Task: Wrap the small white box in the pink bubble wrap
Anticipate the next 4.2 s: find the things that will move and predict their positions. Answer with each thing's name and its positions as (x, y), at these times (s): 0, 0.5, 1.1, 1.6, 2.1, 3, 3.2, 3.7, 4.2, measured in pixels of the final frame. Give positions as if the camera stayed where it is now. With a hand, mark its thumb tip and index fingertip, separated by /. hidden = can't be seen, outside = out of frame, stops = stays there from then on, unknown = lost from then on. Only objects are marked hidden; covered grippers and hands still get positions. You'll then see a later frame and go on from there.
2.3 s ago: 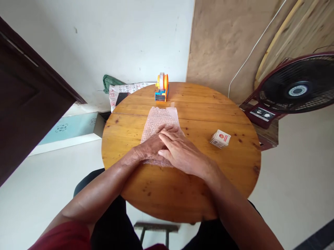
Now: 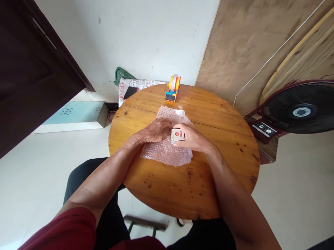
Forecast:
pink bubble wrap sheet: (169, 139) (169, 139) (169, 139) (169, 139) (169, 139) (169, 139) (169, 139) (172, 136) (177, 130)
left hand: (167, 133)/(174, 131) (165, 134)/(174, 130) (165, 135)/(174, 130) (166, 135)/(174, 130) (164, 135)/(175, 129) (160, 150)/(166, 141) (158, 167)/(165, 159) (166, 154)/(166, 157) (172, 134)/(170, 136)
right hand: (176, 144)/(174, 133) (172, 142)/(176, 136) (175, 143)/(177, 138) (177, 143)/(177, 135) (179, 141)/(178, 138) (178, 143)/(176, 132) (179, 144)/(179, 135) (178, 142)/(182, 136) (182, 136)/(184, 135)

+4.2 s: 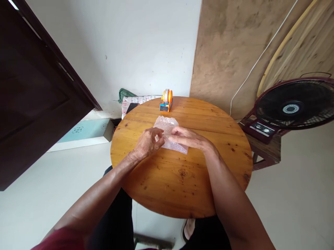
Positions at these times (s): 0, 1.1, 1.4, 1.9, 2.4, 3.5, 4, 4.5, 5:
left hand: (163, 138)/(162, 140) (165, 139)/(162, 142) (164, 138)/(163, 142) (164, 138)/(164, 136) (165, 137)/(165, 135) (160, 142)/(154, 141) (163, 141)/(160, 141) (166, 139)/(162, 139) (166, 144)/(167, 144)
right hand: (170, 138)/(174, 139) (175, 140)/(176, 142) (175, 139)/(176, 141) (175, 139)/(176, 139) (167, 142)/(167, 143) (168, 142)/(166, 143) (168, 142)/(166, 143) (168, 142)/(167, 143) (173, 143)/(172, 141)

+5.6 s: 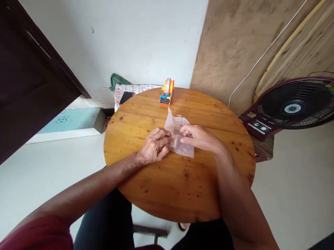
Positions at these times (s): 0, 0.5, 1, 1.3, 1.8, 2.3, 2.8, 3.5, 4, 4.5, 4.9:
pink bubble wrap sheet: (177, 135) (176, 134) (176, 136) (176, 135) (178, 134) (174, 135) (170, 131) (169, 133) (169, 134) (173, 134) (175, 133)
left hand: (169, 145)/(175, 142) (168, 146)/(175, 143) (168, 147)/(175, 145) (167, 147)/(175, 146) (168, 148)/(175, 146) (168, 148)/(175, 147) (166, 148)/(173, 148) (166, 145)/(169, 137) (171, 141)/(166, 143) (172, 142)/(167, 142) (173, 141)/(168, 142)
right hand: (182, 140)/(180, 135) (183, 141)/(186, 144) (183, 142)/(189, 146) (182, 141)/(187, 144) (182, 142)/(185, 144) (178, 139)/(183, 138) (175, 135)/(180, 126) (175, 144)/(177, 128) (174, 147)/(176, 127) (184, 137)/(178, 125) (184, 129)/(175, 128)

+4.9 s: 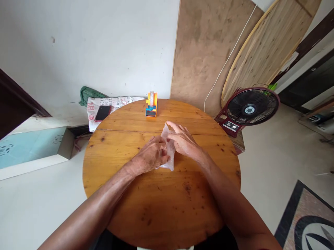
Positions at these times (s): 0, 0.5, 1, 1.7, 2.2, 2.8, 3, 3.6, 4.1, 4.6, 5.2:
pink bubble wrap sheet: (168, 147) (169, 148) (169, 148) (169, 148) (169, 147) (168, 146) (169, 146) (169, 147) (166, 152) (165, 158) (163, 162)
left hand: (168, 156)/(163, 157) (170, 158)/(166, 158) (168, 157)/(165, 157) (168, 156)/(171, 151) (168, 156)/(173, 147) (170, 155)/(170, 158) (171, 156)/(173, 155) (168, 155)/(165, 149) (174, 156)/(165, 141) (169, 158)/(160, 151) (169, 163)/(162, 156)
right hand: (176, 141)/(167, 142) (180, 137)/(173, 136) (175, 138)/(170, 129) (170, 136)/(175, 137) (169, 135)/(174, 137) (170, 135)/(173, 137) (170, 134)/(174, 136) (171, 138)/(174, 139) (170, 149)/(174, 147) (170, 156)/(172, 156) (172, 161)/(173, 163)

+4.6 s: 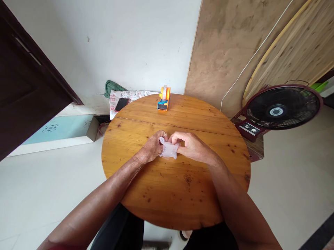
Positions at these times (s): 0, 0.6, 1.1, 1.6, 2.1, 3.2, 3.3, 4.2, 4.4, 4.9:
small white box: hidden hidden hidden hidden (173, 144) (173, 139) (174, 137) (175, 141) stops
pink bubble wrap sheet: (169, 148) (167, 151) (165, 155) (165, 157) (173, 137) (172, 135) (173, 133) (174, 137) stops
left hand: (173, 149)/(166, 142) (172, 153)/(167, 146) (162, 155)/(168, 149) (164, 159)/(171, 149) (177, 136)/(178, 133) (173, 133)/(178, 130) (173, 133)/(178, 128) (176, 140)/(179, 131) (177, 142)/(180, 133) (176, 141)/(178, 134)
right hand: (174, 147)/(176, 147) (175, 152)/(176, 153) (173, 157)/(175, 159) (176, 155)/(169, 156) (179, 142)/(177, 130) (176, 134)/(176, 124) (177, 131)/(178, 122) (184, 134)/(180, 122) (186, 128)/(183, 128) (182, 129)/(180, 132)

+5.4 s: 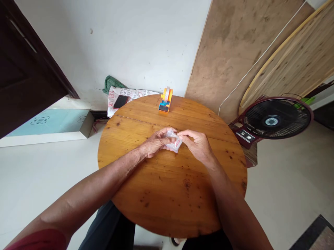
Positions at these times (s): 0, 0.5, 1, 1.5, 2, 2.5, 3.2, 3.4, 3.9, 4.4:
small white box: (174, 144) (167, 137) (170, 134) stops
pink bubble wrap sheet: (173, 141) (166, 134) (169, 133) (170, 133) (169, 135) (169, 133) stops
left hand: (178, 140)/(177, 132) (170, 128)/(169, 127) (169, 128)/(171, 123) (170, 130)/(171, 124) (169, 125)/(171, 125) (175, 136)/(171, 126) (171, 128)/(169, 125) (174, 135)/(168, 122) (170, 129)/(165, 120) (172, 134)/(167, 119)
right hand: (181, 136)/(176, 138) (172, 140)/(167, 130) (178, 138)/(181, 122) (170, 140)/(172, 127) stops

